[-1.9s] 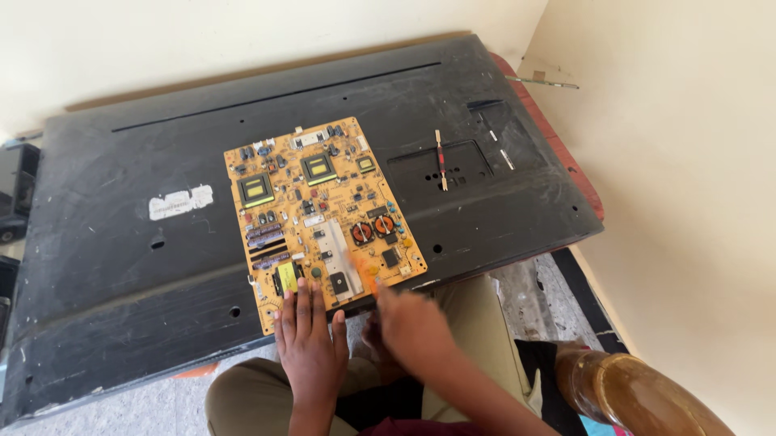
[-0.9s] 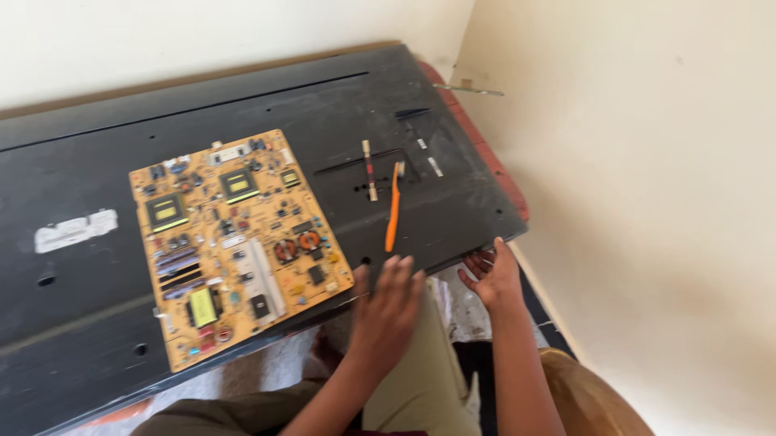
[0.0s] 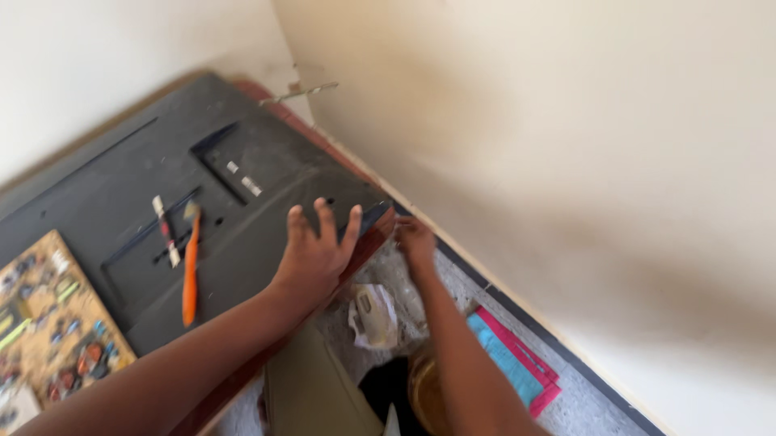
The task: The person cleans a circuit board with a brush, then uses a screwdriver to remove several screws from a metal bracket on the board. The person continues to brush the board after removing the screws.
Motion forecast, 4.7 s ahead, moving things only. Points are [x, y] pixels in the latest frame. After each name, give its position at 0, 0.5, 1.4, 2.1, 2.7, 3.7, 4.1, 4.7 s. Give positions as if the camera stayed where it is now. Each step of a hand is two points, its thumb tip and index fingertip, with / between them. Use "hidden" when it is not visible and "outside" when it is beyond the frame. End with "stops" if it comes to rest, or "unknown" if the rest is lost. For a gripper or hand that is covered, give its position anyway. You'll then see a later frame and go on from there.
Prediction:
green-handled screwdriver: hidden hidden [454, 300] [413, 224] [355, 238] [337, 239] [318, 247] [299, 246]
large black TV back panel: [109, 279] [132, 318] [58, 315] [223, 217] stops
left hand: [343, 278]/[353, 218] [313, 324]/[335, 249] [318, 331]/[339, 280] [329, 354]/[329, 333] [309, 298]/[302, 291] [294, 323]/[263, 280] [297, 322]/[273, 285] [294, 322]/[272, 286]
right hand: [403, 235]/[399, 231] [384, 285]/[378, 274] [496, 282]/[492, 282] [421, 205]/[410, 204] [339, 249]/[338, 238] [298, 277]/[303, 266] [292, 293]/[292, 288] [287, 293]/[288, 284]

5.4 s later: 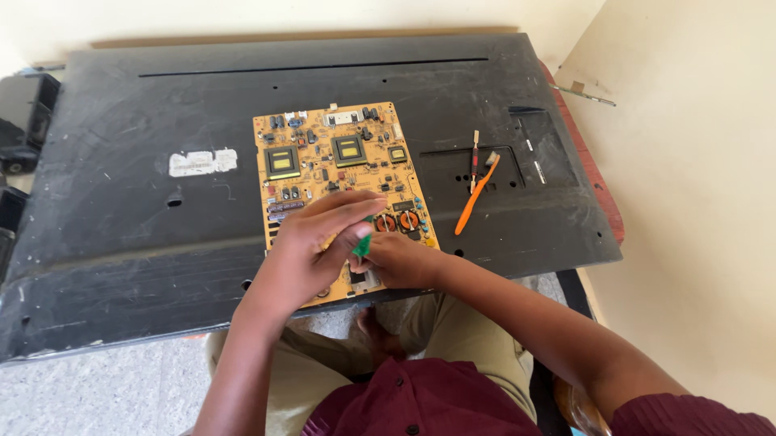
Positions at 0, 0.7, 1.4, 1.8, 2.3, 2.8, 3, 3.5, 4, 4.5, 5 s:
green-handled screwdriver: [361, 246] [356, 236] [350, 226] [357, 238] [364, 218] [359, 239] [386, 244] [447, 212] [400, 201] [394, 201] [351, 197]
left hand: [367, 231]/[380, 201] [389, 204]/[341, 218] [379, 216]/[332, 219] [369, 255]/[387, 235] [402, 242]/[398, 196] [318, 195]/[324, 223] [344, 258]/[342, 248] [358, 259]/[348, 260] [257, 212]/[251, 213] [259, 210]/[253, 212] [365, 189]/[374, 155]
right hand: [375, 267]/[360, 262] [366, 271]/[351, 253] [357, 272]/[350, 263] [369, 258]/[360, 250] [371, 271]/[356, 257] [359, 271]/[351, 257] [369, 264]/[362, 259] [399, 218]/[400, 210] [368, 223]/[372, 216] [364, 223]/[368, 218] [357, 227]/[354, 220]

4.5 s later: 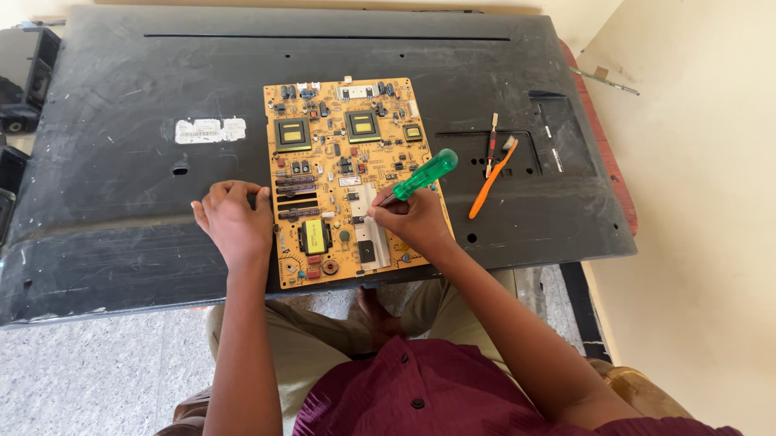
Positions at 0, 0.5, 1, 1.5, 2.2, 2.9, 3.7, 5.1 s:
green-handled screwdriver: [404, 190] [363, 183] [372, 192] [371, 189] [368, 190] [366, 184] [364, 177] [356, 191]
left hand: [266, 194]/[259, 195] [380, 175]/[392, 141] [381, 160]/[405, 142] [373, 161]/[401, 140] [373, 162]/[389, 141] [396, 177]/[382, 158] [386, 162]/[342, 155] [389, 140]/[326, 157]
right hand: [373, 211]/[376, 206] [366, 215]/[363, 207] [365, 209]/[367, 201] [362, 213]/[361, 204] [360, 214]/[356, 203] [380, 212]/[371, 208] [360, 221]/[351, 191] [350, 212]/[354, 200]

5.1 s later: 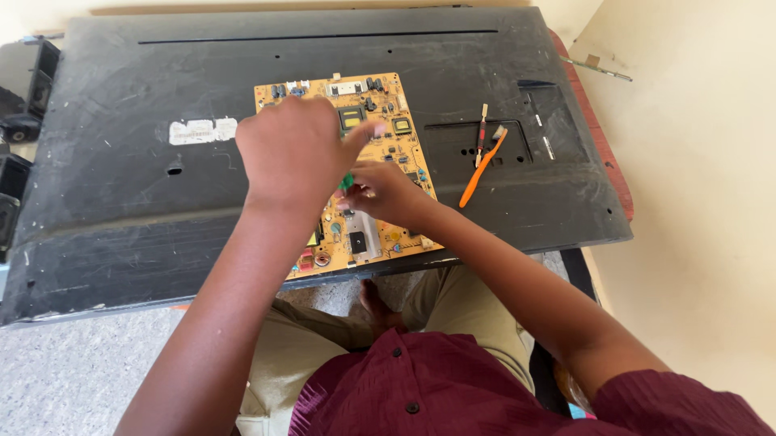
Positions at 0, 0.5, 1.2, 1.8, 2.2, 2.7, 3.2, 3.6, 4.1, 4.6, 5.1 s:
green-handled screwdriver: [347, 182] [371, 154] [439, 143] [419, 158] [417, 158] [400, 151] stops
left hand: [375, 129]/[314, 148] [345, 119]/[320, 151] [298, 198]/[300, 199] [205, 123]/[213, 123] [344, 185]/[343, 172] [347, 192]/[342, 184] [355, 212]/[348, 192] [366, 251]/[354, 230] [365, 249]/[346, 231] [370, 253]/[365, 230] [363, 252]/[353, 235]
right hand: [344, 204]/[347, 191] [364, 187]/[352, 168] [410, 164]/[416, 154] [388, 175]/[397, 165] [385, 172]/[393, 160] [375, 170]/[379, 156] stops

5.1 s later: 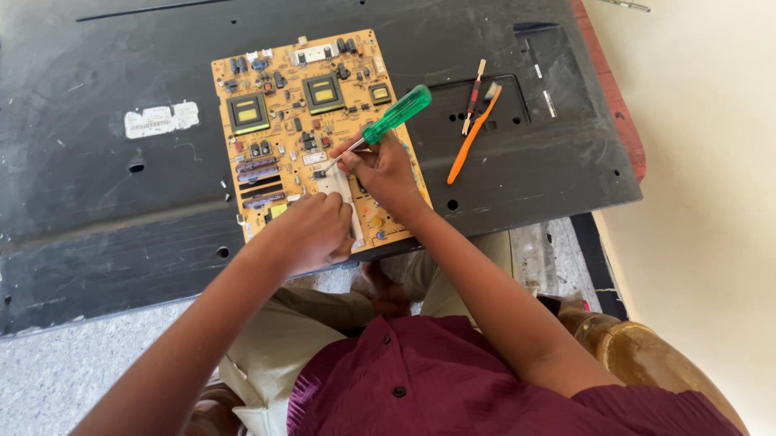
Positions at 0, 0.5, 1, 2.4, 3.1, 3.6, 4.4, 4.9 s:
left hand: [343, 244]/[331, 227] [339, 247]/[330, 221] [321, 247]/[312, 223] [324, 204]/[321, 198] [326, 206]/[313, 193] [262, 201]/[256, 194] [297, 219]/[310, 198] [312, 180]/[312, 168]

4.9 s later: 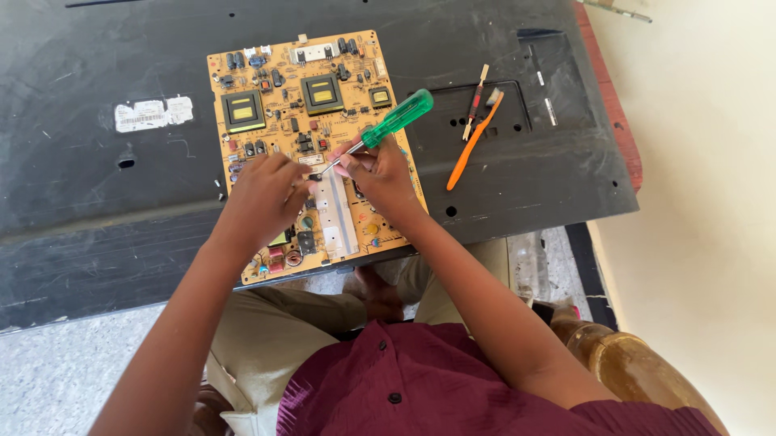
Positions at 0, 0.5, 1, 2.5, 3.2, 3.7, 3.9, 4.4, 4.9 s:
green-handled screwdriver: [372, 138] [369, 137] [311, 138] hidden [304, 135] [302, 107] [306, 99] [326, 84] [293, 131]
left hand: [308, 184]/[308, 172] [310, 179]/[310, 171] [299, 100]/[321, 77] [338, 91]/[309, 89] [325, 69]/[327, 95] [322, 72]/[306, 129] [309, 57]/[313, 116] [333, 46]/[317, 63] [299, 97]/[255, 89]
right hand: [345, 158]/[355, 142] [342, 162]/[352, 146] [318, 171]/[312, 160] [326, 165]/[306, 154] [318, 176]/[310, 176] [336, 181]/[322, 173] [324, 181]/[313, 162] [308, 173]/[303, 166] [314, 170]/[314, 164]

